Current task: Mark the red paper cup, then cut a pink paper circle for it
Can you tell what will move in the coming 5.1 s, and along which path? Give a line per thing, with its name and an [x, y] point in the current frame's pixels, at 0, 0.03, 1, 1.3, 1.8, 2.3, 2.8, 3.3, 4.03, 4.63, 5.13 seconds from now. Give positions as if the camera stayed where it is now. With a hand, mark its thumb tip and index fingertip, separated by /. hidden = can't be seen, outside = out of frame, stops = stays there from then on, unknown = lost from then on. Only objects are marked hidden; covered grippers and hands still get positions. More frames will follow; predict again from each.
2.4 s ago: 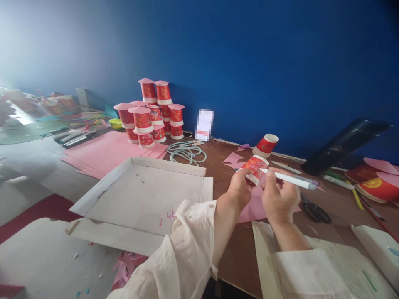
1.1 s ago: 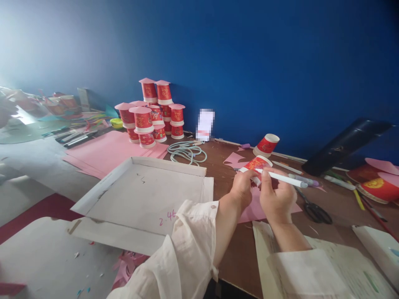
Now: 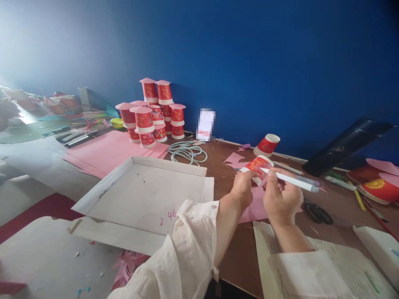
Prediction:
left hand: [260, 173]/[256, 174] [260, 173]/[257, 173] [252, 167]/[259, 164] [252, 168]/[259, 165] [251, 168]/[258, 168] [251, 168]/[257, 169] [252, 168]/[256, 169] [250, 167]/[254, 167] [249, 167]/[256, 165] [253, 170]/[255, 170] [255, 171]/[256, 169]

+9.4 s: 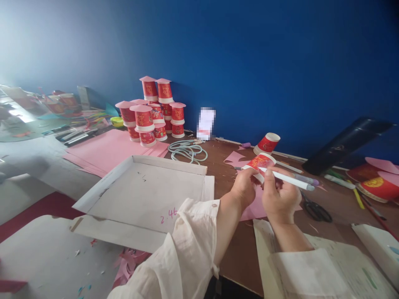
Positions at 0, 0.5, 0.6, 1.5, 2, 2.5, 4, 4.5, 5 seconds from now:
white marker pen: [287, 179] [286, 178] [286, 178] [289, 178] [289, 178] [288, 178] hidden hidden [298, 179]
left hand: [258, 172]/[258, 171] [258, 172]/[258, 171] [259, 172]/[258, 171] [254, 169]/[252, 169] [255, 167]/[255, 167] [255, 167]/[253, 168] [253, 165]/[254, 163] [274, 166]/[273, 167] [263, 166]/[259, 163]

